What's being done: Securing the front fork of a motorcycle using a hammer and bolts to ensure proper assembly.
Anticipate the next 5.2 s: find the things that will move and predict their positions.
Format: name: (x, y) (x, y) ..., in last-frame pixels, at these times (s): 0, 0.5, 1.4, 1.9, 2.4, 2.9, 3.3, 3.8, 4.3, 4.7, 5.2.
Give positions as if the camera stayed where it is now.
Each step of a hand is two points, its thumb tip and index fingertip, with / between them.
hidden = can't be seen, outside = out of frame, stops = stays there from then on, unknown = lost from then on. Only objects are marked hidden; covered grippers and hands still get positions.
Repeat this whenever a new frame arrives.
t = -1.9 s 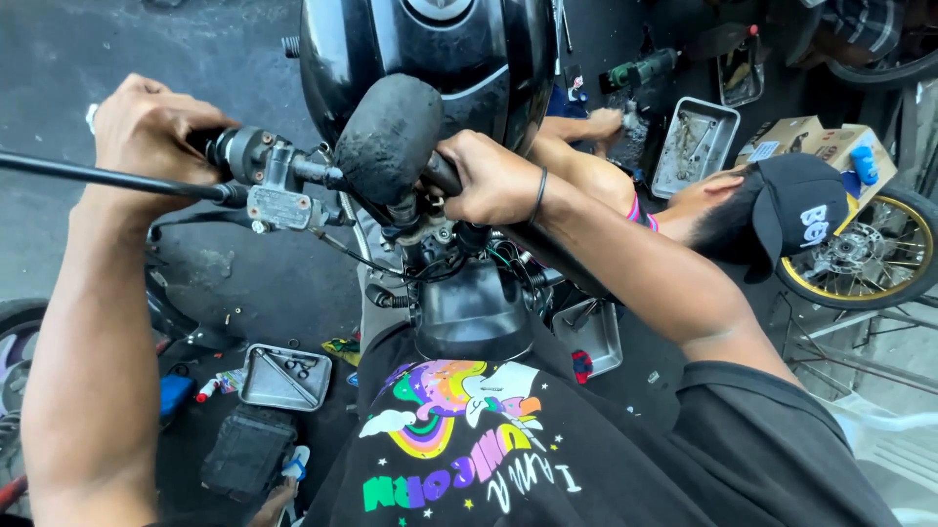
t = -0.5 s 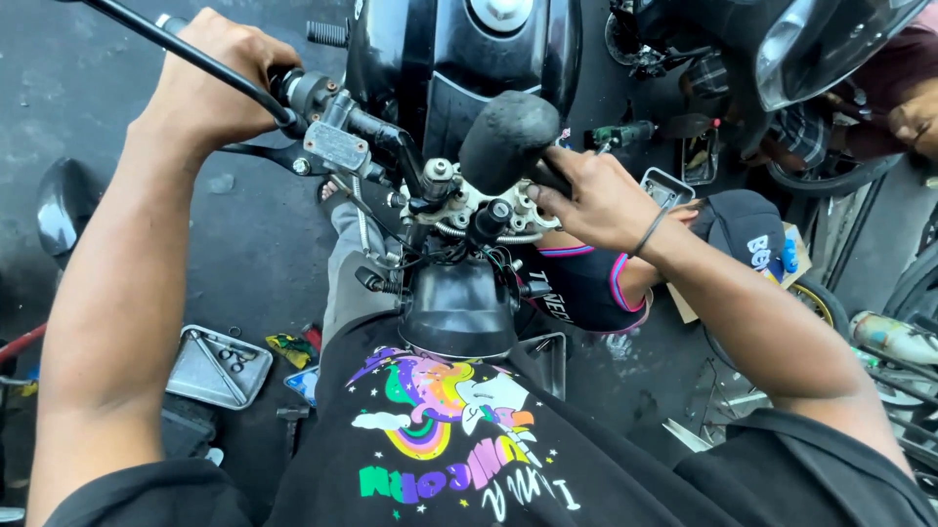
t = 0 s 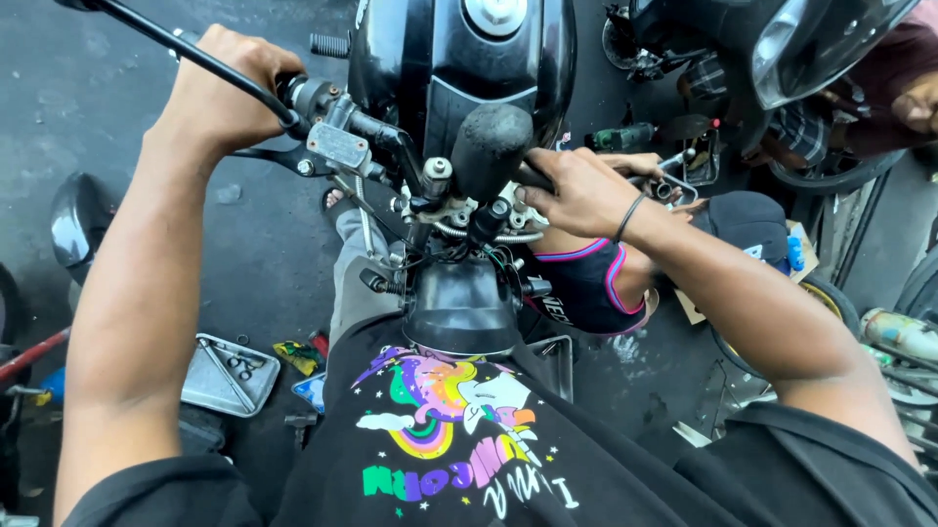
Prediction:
black rubber mallet: (491, 149) (591, 93) (614, 189) (611, 235) (604, 268) (606, 282) (514, 315) (420, 303) stops
left hand: (264, 101)/(264, 109) (265, 105)/(271, 111) (409, 195)/(403, 175) (366, 235)/(358, 238) (417, 221)/(401, 175) (412, 210)/(410, 179) (423, 169)/(414, 180) (427, 179)/(424, 191) (421, 159)/(443, 175) (425, 172)/(432, 186) (430, 177)/(419, 189)
right hand: (524, 193)/(542, 183) (541, 175)/(571, 172) (570, 249)/(569, 242) (568, 287)/(565, 279) (572, 318)/(565, 313) (571, 318)/(565, 321) (504, 333)/(501, 317) (436, 299)/(405, 273) (435, 300)/(405, 276) stops

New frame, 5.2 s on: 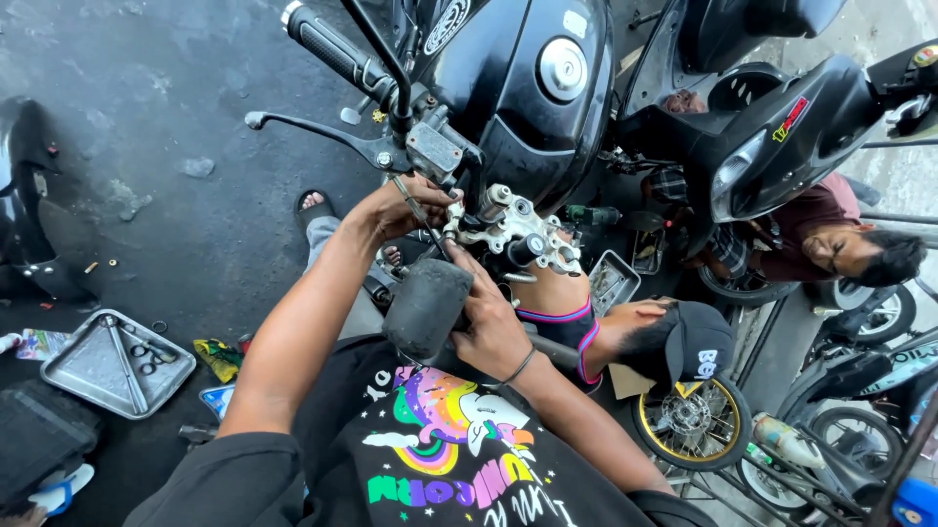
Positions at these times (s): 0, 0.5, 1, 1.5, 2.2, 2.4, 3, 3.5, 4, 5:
black rubber mallet: (427, 310) (429, 309) (452, 327) (558, 317) (585, 279) (592, 276) (581, 274) (583, 320) (514, 468) (557, 288)
motorcycle handlebar and fork clamp assembly: (514, 231) (514, 231) (514, 231) (516, 228) (526, 239) (526, 235) (519, 229) (527, 232) (510, 225) (484, 223)
left hand: (458, 201)/(446, 209) (450, 202)/(447, 217) (419, 222)/(440, 208) (459, 243)/(460, 223) (457, 251)/(451, 237) (459, 246)/(454, 227) (460, 240)/(445, 245) (481, 241)/(467, 228) (475, 228)/(457, 227) (428, 224)/(423, 193)
right hand: (439, 314)/(424, 283) (440, 313)/(425, 277) (469, 339)/(454, 308) (539, 330)/(547, 318) (557, 283)/(560, 289) (557, 280)/(559, 290) (554, 279)/(554, 290) (559, 332)/(577, 316) (479, 450)/(480, 449) (541, 306)/(546, 298)

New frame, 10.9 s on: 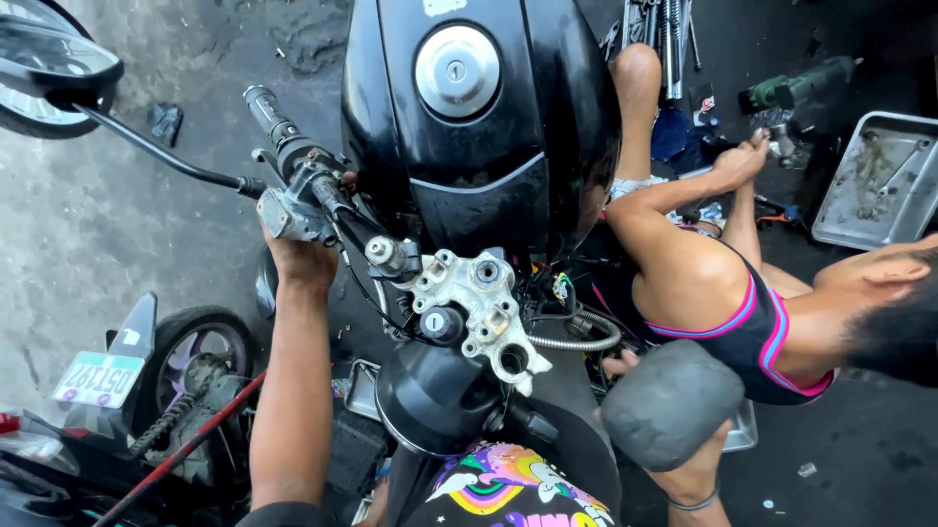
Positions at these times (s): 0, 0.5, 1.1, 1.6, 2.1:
black rubber mallet: hidden (718, 419) (717, 473) outside (543, 473)
left hand: (270, 216)/(301, 190) (269, 213)/(295, 178) (352, 263)/(365, 241) (377, 261)/(386, 244) (322, 293)/(347, 281)

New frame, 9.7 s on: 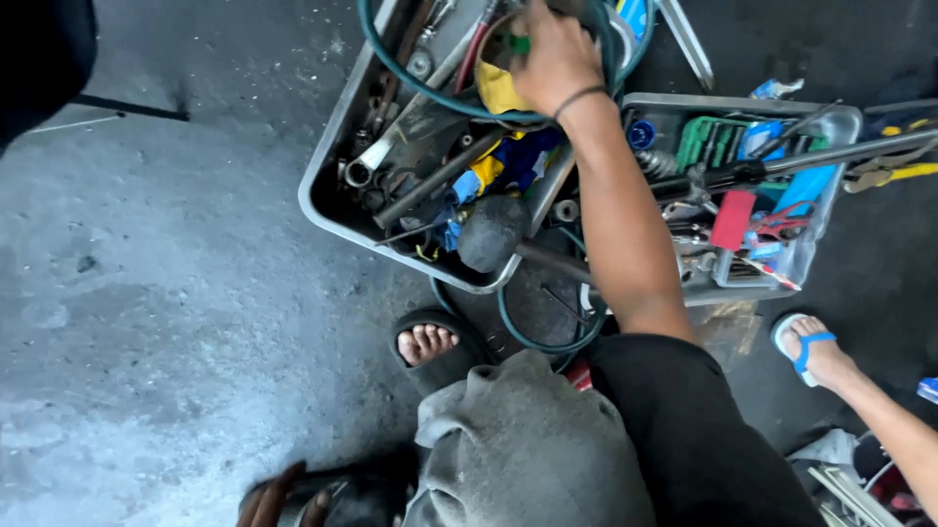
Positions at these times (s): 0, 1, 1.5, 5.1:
blue air hose: (454, 102) outside (536, 72) hidden
green and yellow tool bundle: (503, 76) (506, 103) (513, 134) hidden
right hand: (514, 54)/(509, 32) (527, 78)/(523, 16) (543, 139)/(542, 129) unknown

